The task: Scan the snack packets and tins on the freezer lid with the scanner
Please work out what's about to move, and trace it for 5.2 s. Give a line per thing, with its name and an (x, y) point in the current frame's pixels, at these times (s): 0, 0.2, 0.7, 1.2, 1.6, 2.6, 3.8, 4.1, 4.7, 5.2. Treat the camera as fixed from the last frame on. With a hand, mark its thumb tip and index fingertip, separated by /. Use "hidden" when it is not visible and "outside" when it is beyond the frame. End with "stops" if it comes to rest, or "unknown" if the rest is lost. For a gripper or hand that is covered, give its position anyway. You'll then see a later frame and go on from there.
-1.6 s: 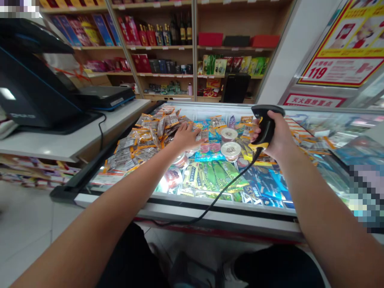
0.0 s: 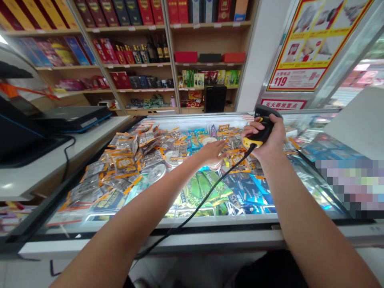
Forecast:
black and yellow barcode scanner: (262, 128) (253, 132) (217, 154) (218, 160) (217, 163) (220, 158) (228, 147) (233, 141) (231, 145) (221, 156)
orange-edged clear snack packet: (228, 147) (216, 148) (191, 157) (161, 154) stops
orange-edged clear snack packet: hidden hidden (209, 157) (202, 161) (202, 161) (205, 158) (179, 158) (184, 150) stops
orange-edged clear snack packet: hidden hidden hidden hidden hidden hidden hidden (216, 150) (206, 156) (196, 161)
left hand: (230, 153)/(228, 142) (223, 163)/(221, 148) (212, 197)/(204, 167) (216, 198)/(208, 165) (216, 205)/(208, 168) (214, 192)/(211, 166) (208, 181)/(190, 159) (217, 169)/(209, 151) (223, 176)/(211, 159) (227, 187)/(210, 160)
right hand: (270, 110)/(264, 120) (250, 116)/(248, 125) (210, 140)/(209, 148) (205, 146)/(210, 161) (202, 150)/(207, 163) (205, 146)/(209, 155) (220, 133)/(218, 143) (228, 125)/(226, 136) (223, 130)/(220, 142) (210, 144)/(212, 156)

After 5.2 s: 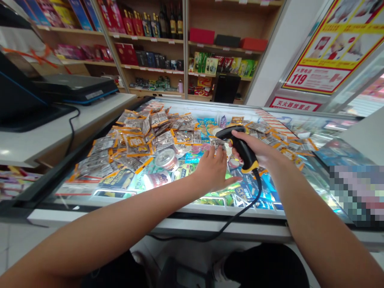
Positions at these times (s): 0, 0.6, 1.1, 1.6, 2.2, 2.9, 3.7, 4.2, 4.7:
black and yellow barcode scanner: (242, 147) (257, 133) (263, 126) (274, 124) (252, 147) (247, 153) (262, 142) (258, 145) (253, 147)
orange-edged clear snack packet: (217, 149) (196, 138) (190, 137) (190, 137) (190, 137) (190, 137) hidden hidden hidden
orange-edged clear snack packet: hidden hidden (246, 161) (231, 150) (226, 154) (224, 154) (198, 143) stops
left hand: (243, 180)/(226, 151) (223, 160)/(206, 144) (247, 183)/(259, 172) (228, 141)/(228, 143) (232, 196)/(230, 163) (231, 195)/(227, 162) (221, 168)/(211, 147) (234, 183)/(237, 159) (237, 194)/(232, 164)
right hand: (231, 133)/(231, 146) (253, 119)/(250, 133) (265, 110)/(254, 124) (278, 104)/(262, 118) (240, 130)/(238, 143) (232, 137)/(234, 148) (253, 129)/(257, 138) unknown

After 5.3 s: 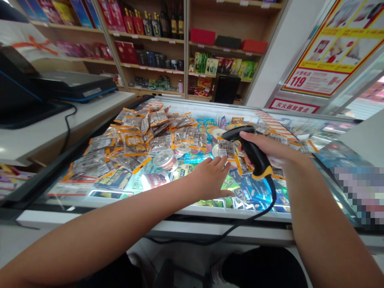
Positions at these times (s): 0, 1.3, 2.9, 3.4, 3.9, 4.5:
black and yellow barcode scanner: (252, 150) (273, 127) (261, 158) (260, 146) (259, 144) (257, 141)
orange-edged clear snack packet: (228, 151) (203, 139) hidden hidden hidden hidden
orange-edged clear snack packet: hidden (227, 160) (212, 146) (210, 143) (201, 138) (201, 138)
left hand: (236, 195)/(231, 164) (224, 160)/(225, 150) (220, 154)/(218, 143) (219, 155)/(215, 145) (211, 155)/(210, 144) (230, 174)/(232, 159)
right hand: (238, 134)/(239, 149) (279, 108)/(263, 122) (241, 141)/(246, 159) (247, 129)/(247, 143) unknown

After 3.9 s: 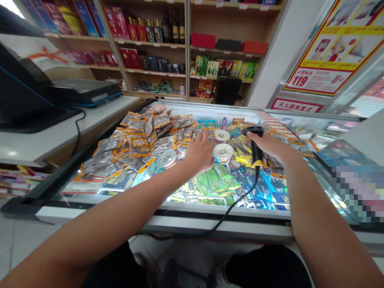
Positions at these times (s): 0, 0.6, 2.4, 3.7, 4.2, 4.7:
black and yellow barcode scanner: (257, 144) (256, 141) hidden (255, 152) (257, 152) hidden
orange-edged clear snack packet: hidden (237, 162) (212, 145) (210, 143) (210, 143) hidden
orange-edged clear snack packet: hidden hidden hidden (231, 151) (232, 150) (213, 141)
left hand: (212, 155)/(211, 145) (230, 173)/(232, 158) (230, 174)/(221, 150) (245, 191)/(233, 163) (245, 191)/(233, 161) (236, 169)/(220, 148)

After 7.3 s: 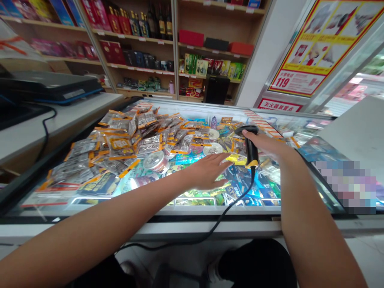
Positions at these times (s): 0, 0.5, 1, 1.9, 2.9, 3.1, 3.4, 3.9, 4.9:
black and yellow barcode scanner: (251, 146) (238, 143) (244, 153) (243, 140) (249, 135) (250, 135) (253, 133) (246, 146) (247, 147)
orange-edged clear snack packet: (238, 149) (228, 152) (222, 154) (201, 141) (200, 144) (200, 144) hidden hidden hidden
orange-edged clear snack packet: hidden hidden hidden hidden (222, 149) (222, 149) (207, 143) (202, 137) hidden
left hand: (227, 182)/(234, 165) (228, 177)/(233, 163) (237, 187)/(230, 156) (223, 164)/(213, 144) (230, 184)/(232, 161) (230, 185)/(232, 161) (229, 170)/(219, 145) (229, 175)/(229, 153) (231, 184)/(227, 158)
right hand: (241, 131)/(241, 138) (233, 127)/(228, 141) (230, 139)/(232, 153) (238, 129)/(238, 139) unknown

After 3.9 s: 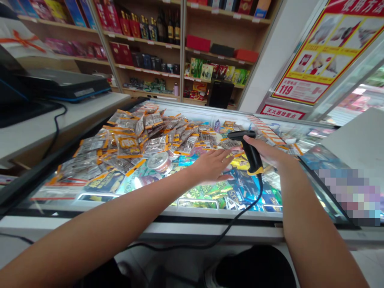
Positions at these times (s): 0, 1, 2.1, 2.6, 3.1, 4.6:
black and yellow barcode scanner: (250, 151) (252, 152) (273, 130) (273, 130) hidden (253, 149)
orange-edged clear snack packet: hidden hidden (236, 127) (237, 138) (237, 155) (229, 153)
left hand: (232, 179)/(233, 157) (235, 188)/(231, 162) (232, 133)/(235, 126) (241, 139)/(235, 139) (248, 183)/(245, 165) (248, 180)/(241, 159)
right hand: (241, 137)/(237, 146) (243, 136)/(241, 145) (283, 115)/(267, 126) (283, 115)/(267, 123) unknown

